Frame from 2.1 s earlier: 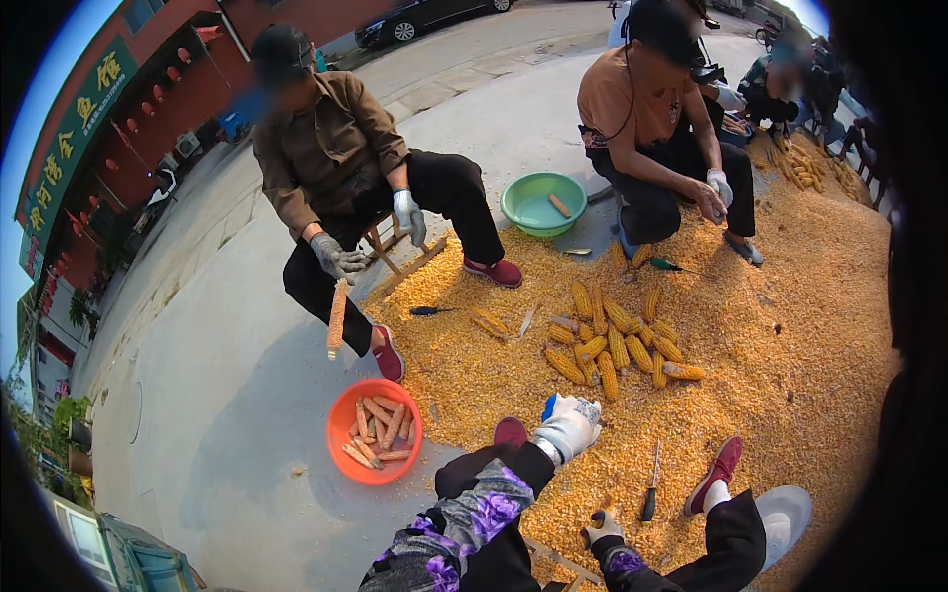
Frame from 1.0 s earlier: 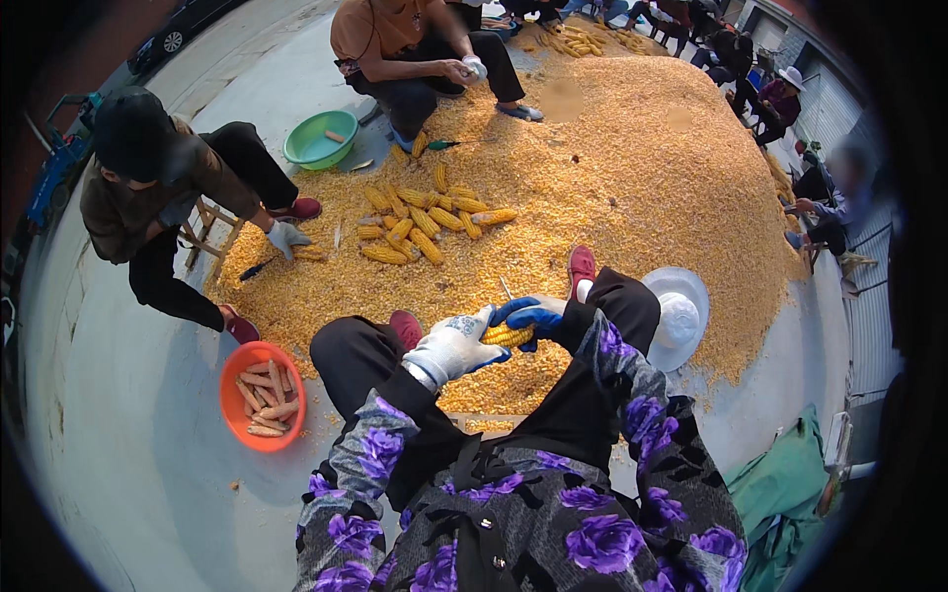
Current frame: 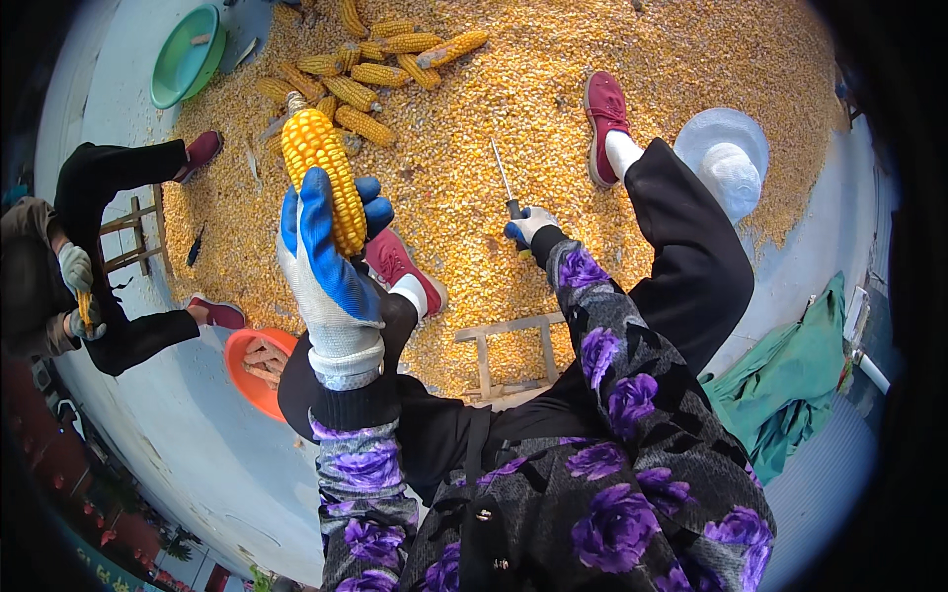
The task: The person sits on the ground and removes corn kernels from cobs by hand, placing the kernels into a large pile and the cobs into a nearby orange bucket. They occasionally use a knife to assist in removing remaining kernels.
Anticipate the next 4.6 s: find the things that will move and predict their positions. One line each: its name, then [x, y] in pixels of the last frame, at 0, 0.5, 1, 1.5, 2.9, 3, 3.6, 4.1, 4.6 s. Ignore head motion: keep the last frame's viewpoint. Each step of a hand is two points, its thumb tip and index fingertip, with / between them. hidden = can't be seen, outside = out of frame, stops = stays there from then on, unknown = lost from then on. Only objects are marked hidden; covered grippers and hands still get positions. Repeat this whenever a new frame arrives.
yellow corn cob: [323, 175] [275, 258] [235, 387] [273, 370] [288, 292] [289, 294] [276, 291] [282, 263] [292, 255]
black-handled screwdriver: [510, 195] [729, 92] [756, 111] [742, 116] [612, 95] [608, 103] [605, 101] [512, 252] hidden
left hand: [310, 180]/[333, 175] [247, 263]/[286, 230] [199, 427]/[244, 347] [235, 394]/[279, 333] [311, 308]/[269, 292] [310, 310]/[268, 295] [302, 303]/[260, 291] [315, 276]/[252, 263] [322, 275]/[264, 258]
right hand: [509, 227]/[518, 223] [713, 148]/[697, 124] [720, 148]/[709, 128] [721, 153]/[708, 137] [638, 125]/[635, 124] [636, 132]/[637, 134] [635, 128]/[637, 131] [533, 262]/[533, 247] [521, 310]/[523, 307]

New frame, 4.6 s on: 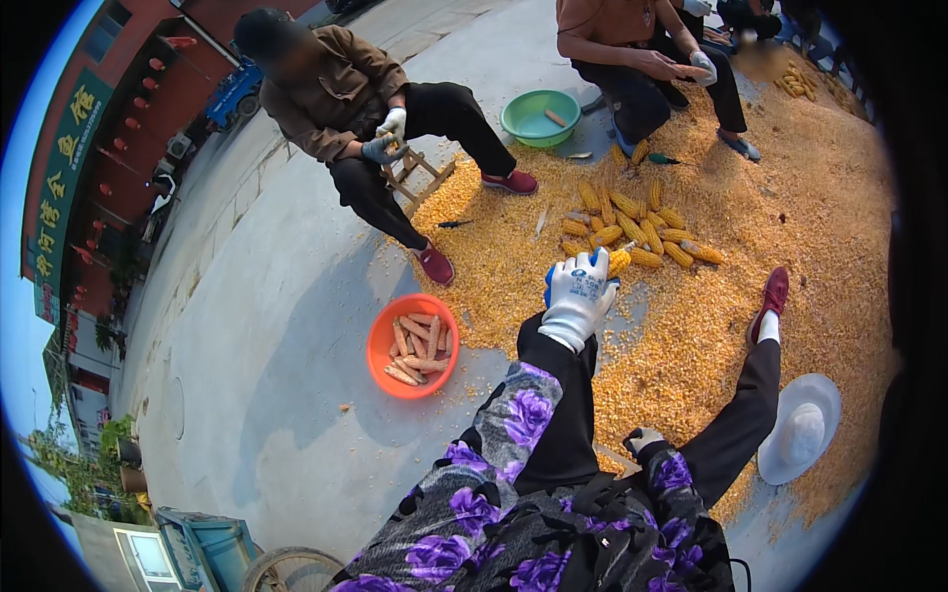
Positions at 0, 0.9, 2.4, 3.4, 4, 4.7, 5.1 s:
yellow corn cob: [612, 263] [607, 267] [611, 355] [604, 351] [606, 347] stops
black-handled screwdriver: hidden hidden hidden [632, 372] [637, 357] stops
left hand: [613, 286]/[598, 252] [607, 290]/[592, 259] [614, 343]/[607, 357] [593, 334]/[612, 341] [597, 328]/[611, 337] [606, 325]/[620, 335] [607, 327]/[618, 335]
right hand: [628, 443]/[628, 445] [628, 444]/[630, 445] [646, 335]/[650, 336] [644, 381]/[648, 380] [653, 372]/[654, 358] [650, 361]/[656, 355] [656, 372]/[659, 359]

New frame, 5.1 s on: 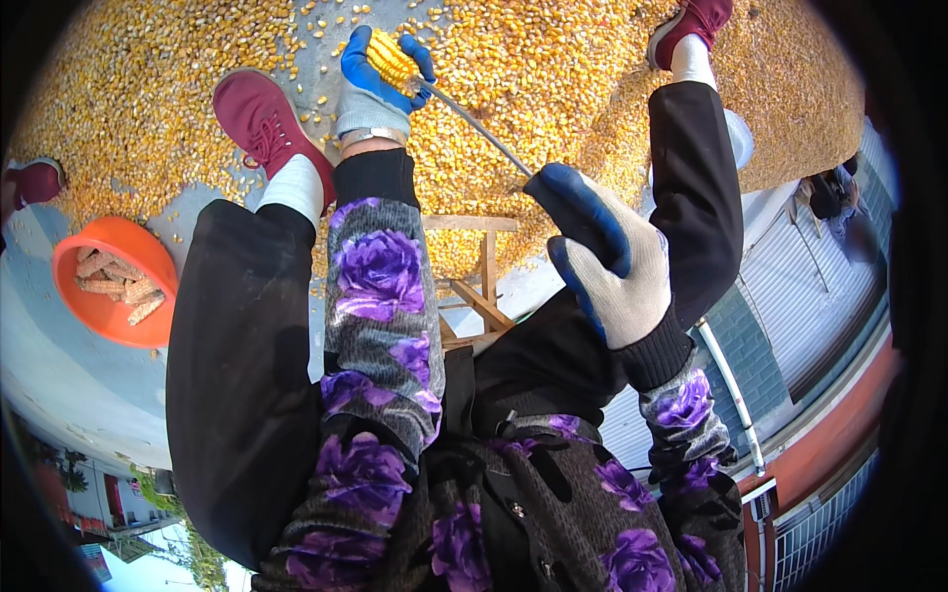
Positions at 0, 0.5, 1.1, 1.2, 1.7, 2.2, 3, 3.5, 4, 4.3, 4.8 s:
yellow corn cob: [391, 61] [395, 64] [387, 63] [385, 67] [382, 68] [378, 68] [390, 90] [391, 90] [384, 83] [391, 90] [383, 95]
black-handled screwdriver: [512, 160] [495, 156] [488, 144] [488, 146] [465, 152] [459, 152] [459, 138] [442, 141] [406, 103] [399, 91] [437, 109]
left hand: [368, 27]/[401, 32] [369, 29]/[410, 44] [361, 31]/[398, 45] [361, 33]/[397, 48] [360, 33]/[394, 51] [351, 36]/[383, 48] [366, 53]/[390, 64] [366, 54]/[397, 69] [357, 52]/[387, 64] [368, 56]/[398, 68] [355, 63]/[394, 69]
right hand: [571, 242]/[565, 179] [540, 246]/[531, 177] [531, 222]/[520, 164] [534, 226]/[522, 164] [498, 235]/[488, 178] [482, 230]/[485, 172] [496, 202]/[489, 149] [463, 215]/[467, 155] [417, 162]/[425, 123] [407, 146]/[418, 123] [451, 124]/[447, 94]

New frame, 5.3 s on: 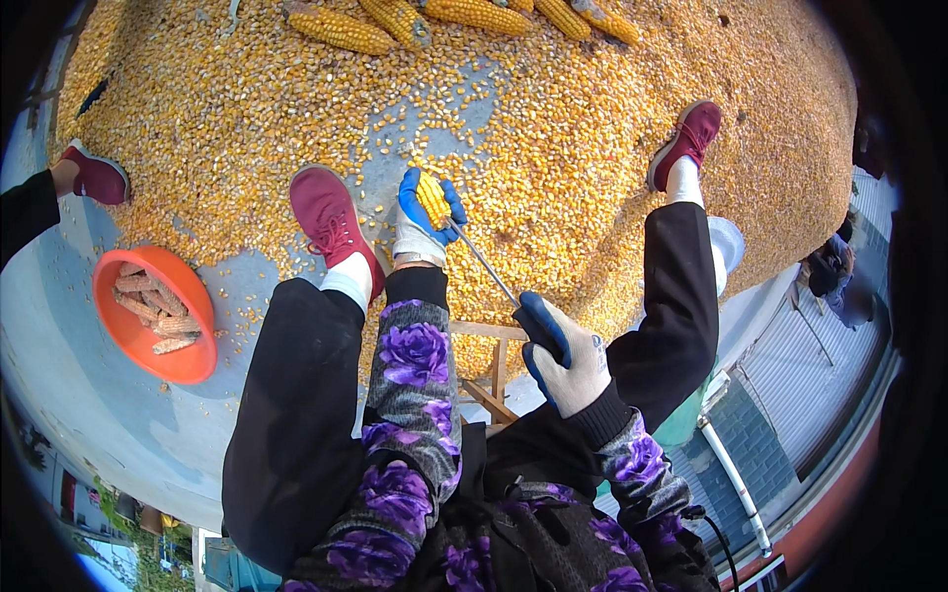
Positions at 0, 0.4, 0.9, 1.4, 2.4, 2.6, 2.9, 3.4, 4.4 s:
black-handled screwdriver: [505, 292] [500, 288] [479, 265] [476, 256] [469, 233] [456, 218] [442, 210] [468, 229] [498, 279]
left hand: [410, 166]/[441, 181] [402, 167]/[445, 179] [401, 164]/[445, 177] [404, 163]/[448, 178] [396, 184]/[439, 186] [400, 182]/[442, 183] [395, 185]/[432, 181] [396, 174]/[436, 176] [397, 172]/[439, 177]
right hand: [541, 350]/[532, 299] [522, 338]/[518, 294] [497, 320]/[496, 284] [491, 306]/[493, 272] [487, 257]/[479, 239] [473, 256]/[474, 237] [454, 247]/[457, 228] [485, 255]/[482, 230] [520, 343]/[522, 290]

